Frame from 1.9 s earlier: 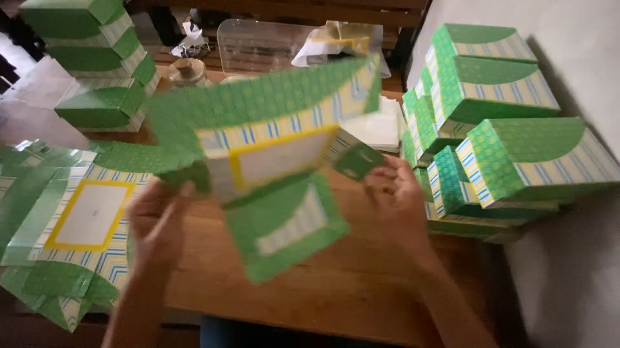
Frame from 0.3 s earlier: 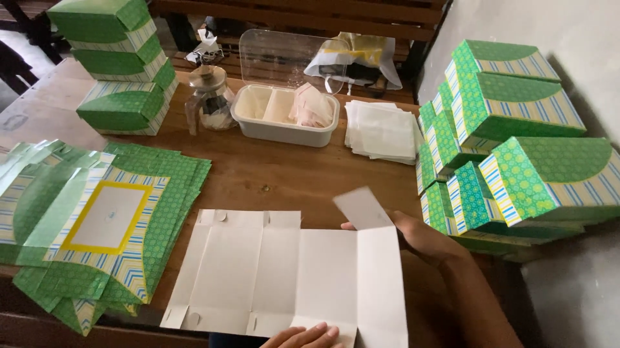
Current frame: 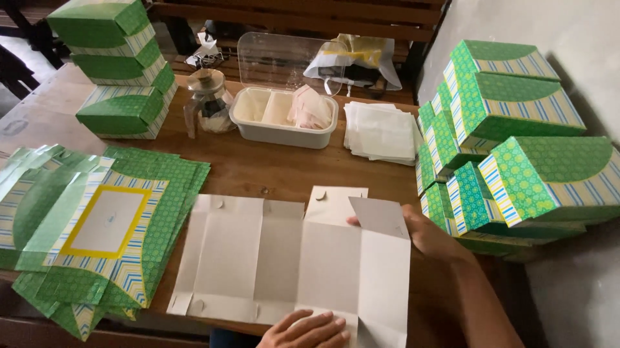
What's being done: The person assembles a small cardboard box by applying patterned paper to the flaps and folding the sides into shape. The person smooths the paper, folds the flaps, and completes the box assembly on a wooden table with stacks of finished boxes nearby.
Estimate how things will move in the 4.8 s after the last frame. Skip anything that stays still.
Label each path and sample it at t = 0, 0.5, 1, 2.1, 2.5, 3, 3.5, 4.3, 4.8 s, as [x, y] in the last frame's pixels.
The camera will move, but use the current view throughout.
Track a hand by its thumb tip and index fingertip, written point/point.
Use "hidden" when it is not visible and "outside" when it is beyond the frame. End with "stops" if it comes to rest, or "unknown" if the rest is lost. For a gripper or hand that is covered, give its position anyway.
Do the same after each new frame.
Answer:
green patterned cardboard box blank: [298, 266] [307, 264] [305, 265] [283, 233] [279, 234] [273, 235] stops
left hand: outside/[348, 329] [342, 299]/[340, 290] [347, 308]/[360, 234] [327, 266]/[331, 175] [340, 253]/[328, 170] [329, 277]/[341, 197] [327, 278]/[341, 196] [330, 279]/[340, 198] [326, 277]/[339, 195]
right hand: [375, 233]/[352, 225] [396, 186]/[353, 210] [373, 199]/[362, 188] [348, 218]/[342, 197] [330, 244]/[329, 214] [339, 288]/[345, 251] [338, 321]/[344, 280] [339, 227]/[346, 204] [338, 247]/[343, 217]

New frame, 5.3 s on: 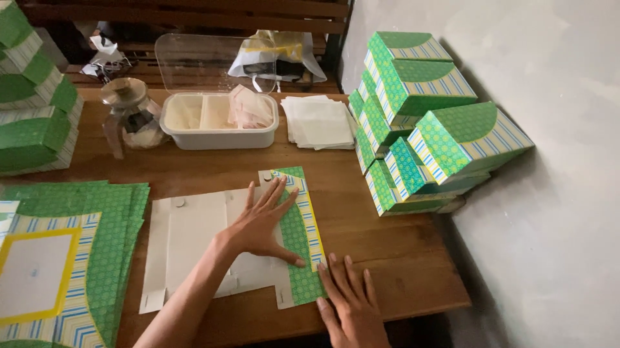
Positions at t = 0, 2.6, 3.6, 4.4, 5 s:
right hand: [319, 301]/[320, 265] [350, 284]/[342, 261] [303, 214]/[300, 192] [314, 300]/[317, 262] [305, 222]/[299, 205]

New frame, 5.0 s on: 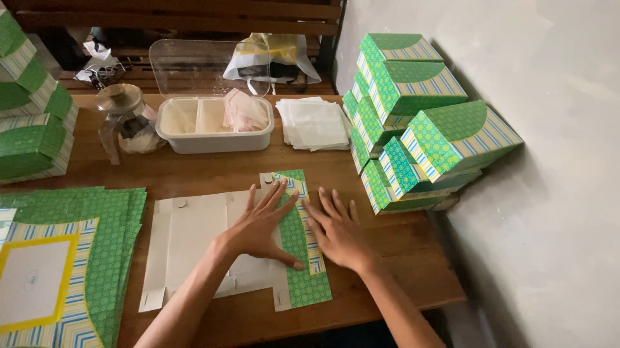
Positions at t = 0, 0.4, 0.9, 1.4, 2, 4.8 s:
left hand: [307, 270]/[300, 194] [305, 270]/[300, 194] [304, 263]/[300, 191] [303, 262]/[298, 189] [302, 219]/[295, 188] unknown
right hand: [308, 219]/[301, 202] [306, 216]/[300, 196] [319, 281]/[313, 250] [318, 257]/[307, 243] [320, 206]/[304, 192] [317, 249]/[301, 254]

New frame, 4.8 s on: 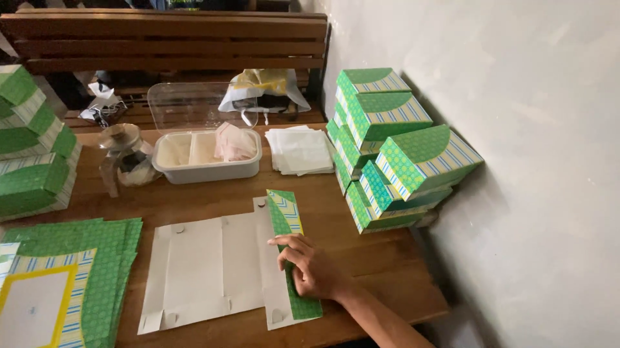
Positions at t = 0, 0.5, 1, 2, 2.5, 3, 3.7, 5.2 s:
green patterned cardboard box blank: [234, 263] [234, 258] [248, 245] [254, 292] [255, 293] [257, 306] [244, 275] [235, 284]
right hand: [302, 265]/[286, 270] [303, 253]/[297, 258] [310, 241]/[322, 237] [340, 287]/[344, 281] [360, 296]/[345, 275] [357, 294]/[365, 284] [329, 251]/[329, 245] [310, 333]/[304, 300]

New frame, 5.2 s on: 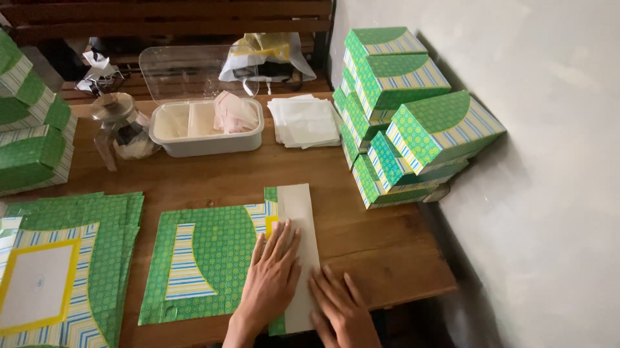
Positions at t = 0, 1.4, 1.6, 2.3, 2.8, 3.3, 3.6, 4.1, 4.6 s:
left hand: [298, 262]/[300, 231] [301, 263]/[297, 230] [303, 262]/[298, 231] [300, 263]/[296, 231] [301, 263]/[295, 231] [301, 264]/[297, 232] [303, 263]/[296, 230] [302, 263]/[296, 231] [306, 262]/[288, 228]
right hand: [313, 310]/[308, 278] [321, 308]/[319, 275] [316, 294]/[318, 261] [301, 232]/[303, 202] [319, 288]/[318, 255] [319, 304]/[320, 268] [309, 259]/[308, 233] [305, 229]/[301, 206] [322, 300]/[319, 267]

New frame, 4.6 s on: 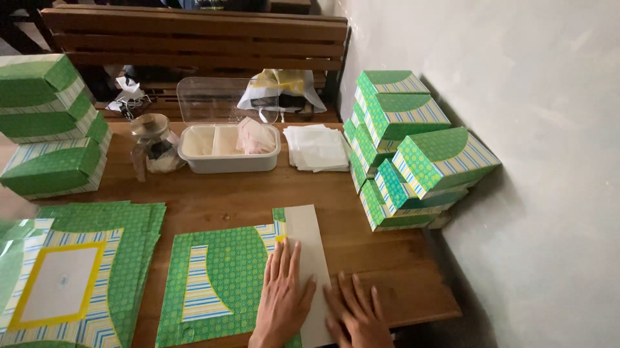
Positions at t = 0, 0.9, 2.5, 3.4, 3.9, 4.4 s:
green patterned cardboard box blank: [247, 280] [254, 280] [268, 216] [273, 220] [274, 221] [269, 223]
left hand: [313, 278]/[298, 244] [316, 291]/[311, 251] [281, 278]/[261, 303] [317, 291]/[314, 268] [339, 305]/[314, 254] [329, 297]/[307, 261]
right hand: [327, 318]/[326, 284] [326, 257]/[321, 233] [362, 342]/outside unknown

